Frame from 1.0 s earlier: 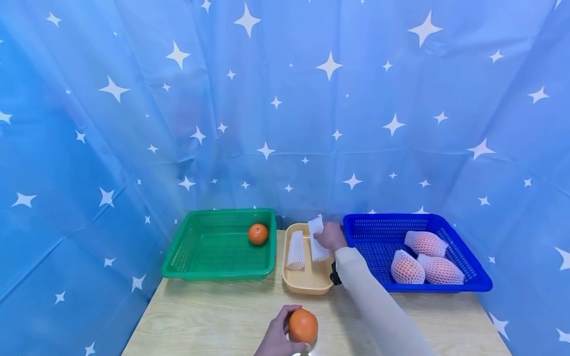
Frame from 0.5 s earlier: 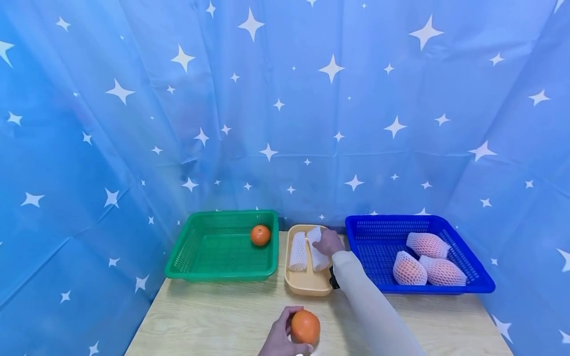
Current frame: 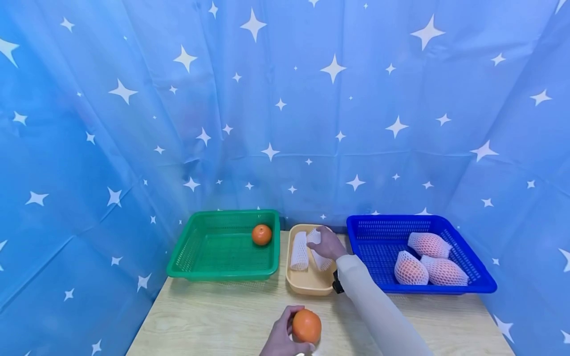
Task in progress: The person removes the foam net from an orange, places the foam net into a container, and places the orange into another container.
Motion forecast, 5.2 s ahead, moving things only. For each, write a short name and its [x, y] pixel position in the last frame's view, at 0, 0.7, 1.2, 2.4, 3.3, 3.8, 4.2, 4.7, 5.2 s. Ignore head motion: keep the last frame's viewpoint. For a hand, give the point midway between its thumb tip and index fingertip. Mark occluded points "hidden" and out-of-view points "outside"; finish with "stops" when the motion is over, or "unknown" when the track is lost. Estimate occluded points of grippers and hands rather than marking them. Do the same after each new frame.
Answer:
orange: [306, 326] [296, 313] [275, 274] [263, 251] [260, 261] [249, 262] stops
left hand: [317, 327] [307, 314] [286, 273] [272, 254] [272, 256] [274, 251] [273, 247] [274, 239] [278, 228]
right hand: [321, 237] [316, 236] [296, 244] [283, 259] [284, 259] [284, 259] [284, 259] [285, 258] [288, 256]

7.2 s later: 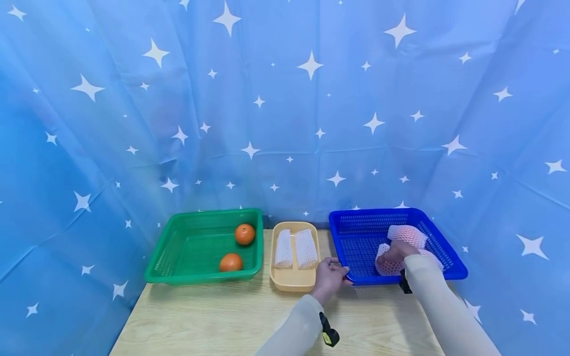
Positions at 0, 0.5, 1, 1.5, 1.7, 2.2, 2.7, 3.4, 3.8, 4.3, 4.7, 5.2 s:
orange: hidden hidden hidden [374, 247] [368, 248] [342, 261] [312, 297] [299, 322] [299, 325] [298, 321] [296, 323] [296, 330]
white foam net: hidden hidden hidden [373, 246] [367, 247] [341, 260] [312, 296] [299, 320] [299, 324] [298, 320] [296, 322] [296, 327]
left hand: [351, 264] [352, 265] [352, 265] [351, 266] [350, 266] [331, 279] [310, 308] [308, 320] [308, 320] [301, 314] [303, 321] [304, 323]

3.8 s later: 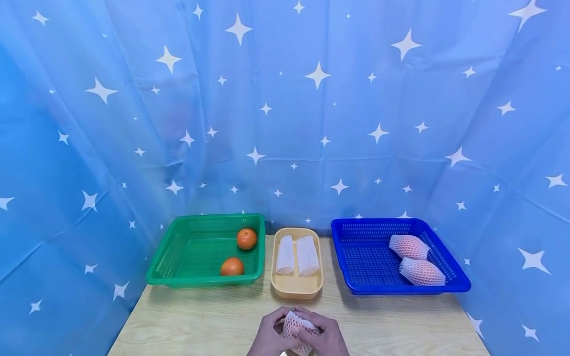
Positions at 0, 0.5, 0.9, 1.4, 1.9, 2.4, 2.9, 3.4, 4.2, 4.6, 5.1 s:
white foam net: [300, 330] [299, 326] [297, 328] [297, 333] [299, 332] [303, 324] [299, 324] [301, 324] [314, 290] [314, 252] [306, 251]
right hand: [301, 320] [307, 320] [306, 323] [305, 324] [307, 320] [308, 321] [305, 317] [312, 313] [324, 279] [322, 244] [314, 241]

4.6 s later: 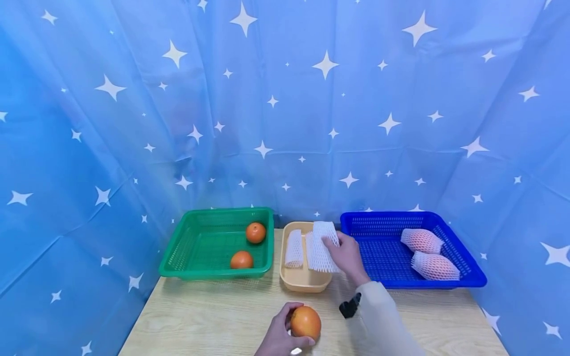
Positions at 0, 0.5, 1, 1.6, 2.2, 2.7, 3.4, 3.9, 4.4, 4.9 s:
orange: [305, 323] [304, 323] [305, 324] [300, 317] [273, 270] [238, 223] [234, 224] [238, 231] [237, 233] [236, 235]
white foam net: [322, 247] [315, 246] [309, 248] [311, 248] stops
left hand: [316, 323] [316, 323] [316, 323] [311, 315] [283, 268] [251, 220] [243, 226] [246, 232] stops
right hand: [331, 239] [323, 235] [316, 238] [320, 235] [300, 237] [278, 249] [275, 257] stops

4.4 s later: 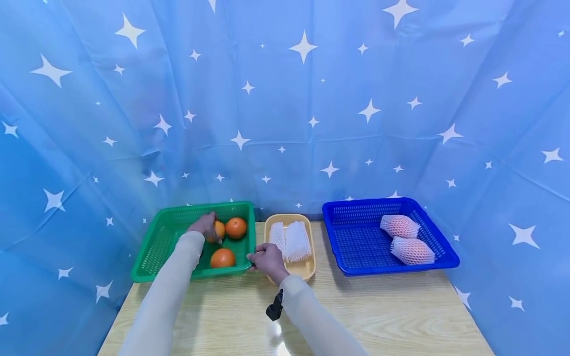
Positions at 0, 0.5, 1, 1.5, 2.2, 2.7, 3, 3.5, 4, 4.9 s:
left hand: [227, 230] [227, 229] [228, 215] [239, 205] [283, 217] [324, 240] [342, 252] [347, 255] stops
right hand: [257, 255] [258, 255] [258, 256] [262, 250] [304, 232] [356, 219] [384, 220] [414, 239] [412, 257] [415, 244]

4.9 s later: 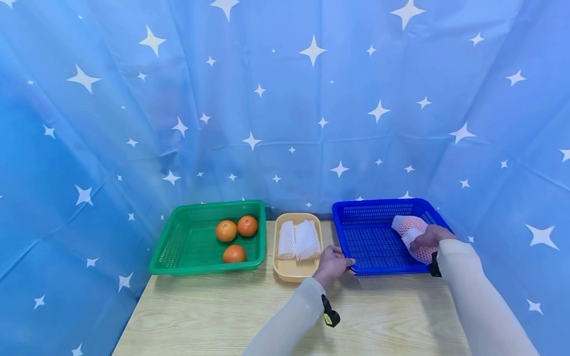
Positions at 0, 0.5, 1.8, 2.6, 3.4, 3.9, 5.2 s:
orange in white foam net: [419, 245] [408, 242] [340, 265] [300, 311] [297, 315] [293, 308] [298, 304]
left hand: [356, 257] [357, 257] [320, 274] [307, 308] [306, 309] [301, 297] [304, 299]
right hand: [427, 245] [412, 236] [343, 255] [303, 303] [302, 305] [303, 300] [306, 296]

